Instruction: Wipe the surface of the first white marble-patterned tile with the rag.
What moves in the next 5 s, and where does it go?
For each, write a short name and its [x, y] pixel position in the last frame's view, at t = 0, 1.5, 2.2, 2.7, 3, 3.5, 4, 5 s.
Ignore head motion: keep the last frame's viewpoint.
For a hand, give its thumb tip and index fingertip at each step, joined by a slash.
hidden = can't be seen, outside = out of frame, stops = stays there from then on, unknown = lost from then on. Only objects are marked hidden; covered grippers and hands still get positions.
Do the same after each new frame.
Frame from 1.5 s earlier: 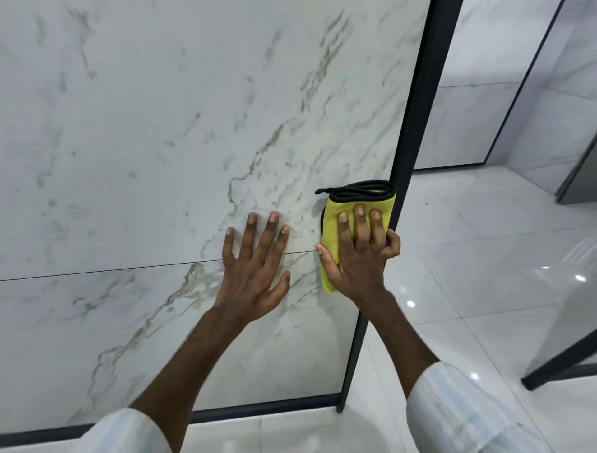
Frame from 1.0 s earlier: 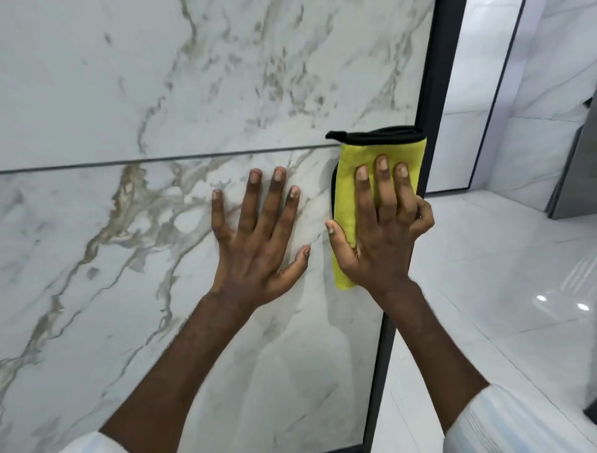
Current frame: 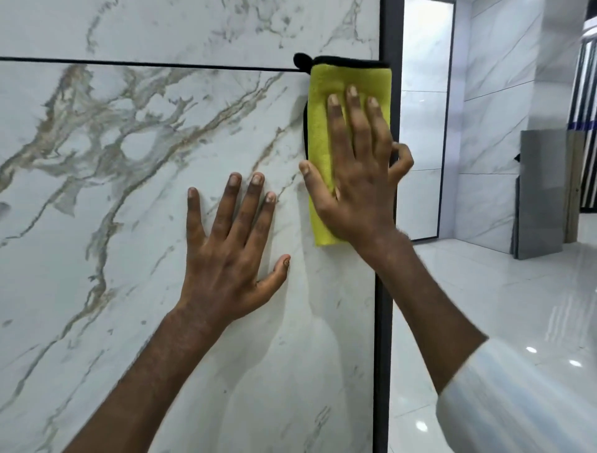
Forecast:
yellow rag with black trim: [348, 149] outside outside [306, 373] [309, 451] [309, 266] [286, 134] [242, 362]
left hand: [280, 248]/[260, 190] [246, 438]/[242, 387] [210, 437]/[198, 387] [213, 433]/[201, 387] [213, 437]/[206, 387] [191, 257]/[174, 204] [193, 264]/[179, 208] [131, 315]/[106, 260]
right hand: [308, 167]/[341, 110] outside/[314, 432] outside [271, 377]/[298, 339] [275, 444]/[296, 404] [270, 266]/[299, 216] [241, 151]/[266, 79] [208, 353]/[224, 305]

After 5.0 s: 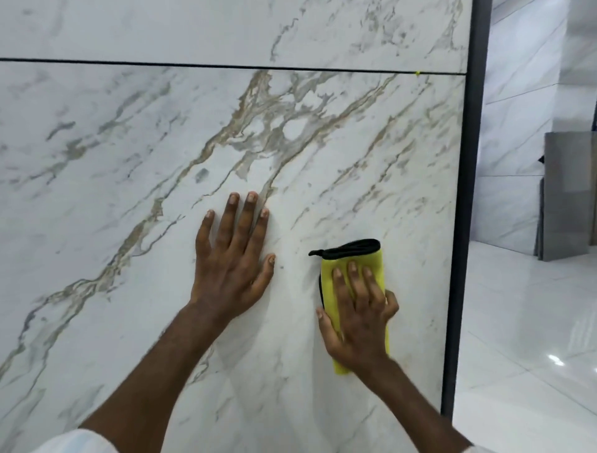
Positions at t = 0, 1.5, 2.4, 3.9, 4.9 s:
yellow rag with black trim: [354, 304] [330, 396] [297, 417] [287, 224] [199, 111]
left hand: [271, 263]/[260, 217] [258, 370]/[245, 331] [214, 417]/[216, 376] [186, 230]/[178, 179] [92, 254]/[79, 199]
right hand: [321, 299]/[338, 259] [297, 413]/[309, 372] [268, 419]/[287, 380] [256, 221]/[274, 173] [165, 117]/[183, 52]

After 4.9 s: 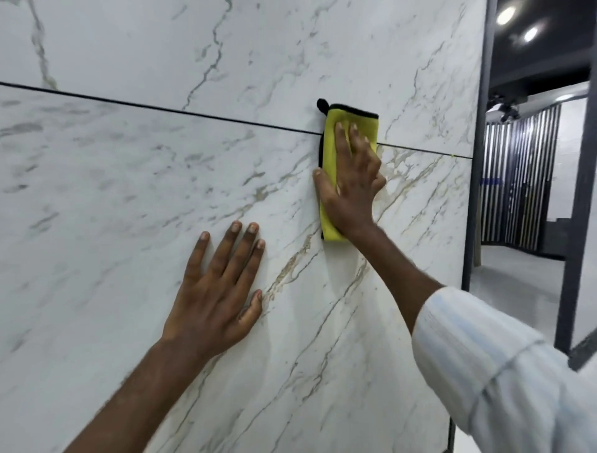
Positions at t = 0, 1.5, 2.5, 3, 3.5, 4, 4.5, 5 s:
yellow rag with black trim: [348, 171] [330, 427] outside [278, 400] [291, 310] [269, 256] [217, 162] [217, 163]
left hand: [254, 282]/[251, 234] [246, 403]/[244, 355] outside/[207, 425] [167, 326]/[163, 266] [149, 290]/[149, 236] [150, 296]/[152, 238] [68, 317]/[63, 249] [67, 331]/[59, 258]
right hand: [318, 171]/[341, 128] [299, 444]/[324, 408] outside [245, 404]/[265, 352] [257, 303]/[281, 258] [234, 248]/[262, 201] [178, 183]/[201, 124] [173, 169]/[198, 107]

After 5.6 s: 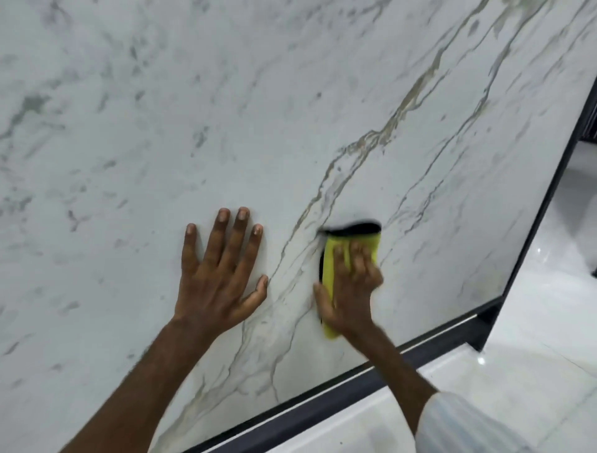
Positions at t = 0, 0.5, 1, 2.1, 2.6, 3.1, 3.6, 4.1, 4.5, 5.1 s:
yellow rag with black trim: [347, 277] [343, 349] [333, 311] [313, 208] [325, 177] [320, 181] outside outside [240, 226] [251, 288]
left hand: [257, 267]/[247, 220] [257, 268]/[245, 224] [240, 322]/[232, 286] [238, 310]/[234, 265] [186, 154]/[167, 84] [189, 159]/[178, 87] [79, 125]/[26, 26] [81, 128]/[17, 19] [81, 127]/[14, 20] [149, 334]/[132, 285]
right hand: [314, 277]/[338, 238] [318, 349]/[341, 322] [305, 313]/[332, 286] [275, 229]/[295, 155] [286, 187]/[308, 120] [281, 175]/[301, 109] outside outside [208, 233]/[217, 178] [219, 302]/[236, 265]

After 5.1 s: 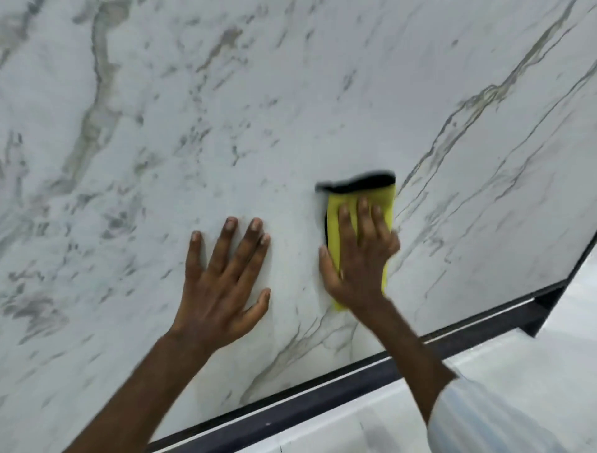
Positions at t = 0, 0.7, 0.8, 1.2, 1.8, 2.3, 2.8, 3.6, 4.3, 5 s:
yellow rag with black trim: [358, 239] [346, 316] [340, 352] [332, 282] [297, 296] [298, 304] [288, 29] [257, 80] [177, 49] [153, 163]
left hand: [263, 278]/[260, 227] [268, 280]/[255, 232] [266, 280]/[252, 233] [265, 277]/[252, 229] [156, 235]/[127, 169] [161, 228]/[123, 164] [67, 41]/outside [34, 9]/outside outside [2, 154]/outside
right hand: [323, 253]/[346, 216] [314, 317]/[337, 289] [312, 351]/[335, 324] [294, 291]/[324, 254] [265, 301]/[273, 246] [268, 302]/[284, 261] [236, 69]/outside [209, 81]/outside [127, 59]/outside [107, 161]/[101, 65]

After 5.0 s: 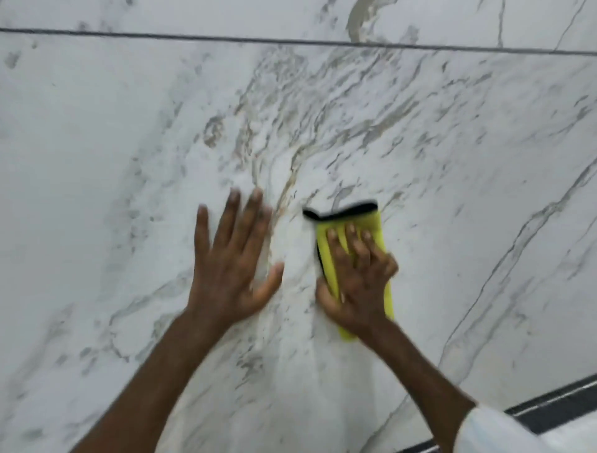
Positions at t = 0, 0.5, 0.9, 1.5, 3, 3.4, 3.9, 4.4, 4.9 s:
yellow rag with black trim: [354, 269] [334, 373] [329, 298] [325, 407] outside [255, 410] [246, 386] [231, 310] [221, 182]
left hand: [274, 265]/[256, 214] [267, 331]/[252, 287] [267, 329]/[247, 287] [241, 441]/[248, 404] [176, 440]/[169, 405] [174, 442]/[167, 406] [136, 381]/[134, 332] [78, 247]/[51, 185] [83, 250]/[63, 188]
right hand: [318, 265]/[331, 216] [306, 372]/[319, 336] [295, 306]/[317, 267] [292, 425]/[306, 382] outside/[243, 440] [225, 421]/[241, 368] [214, 396]/[236, 344] [205, 308]/[219, 257] [183, 182]/[204, 122]

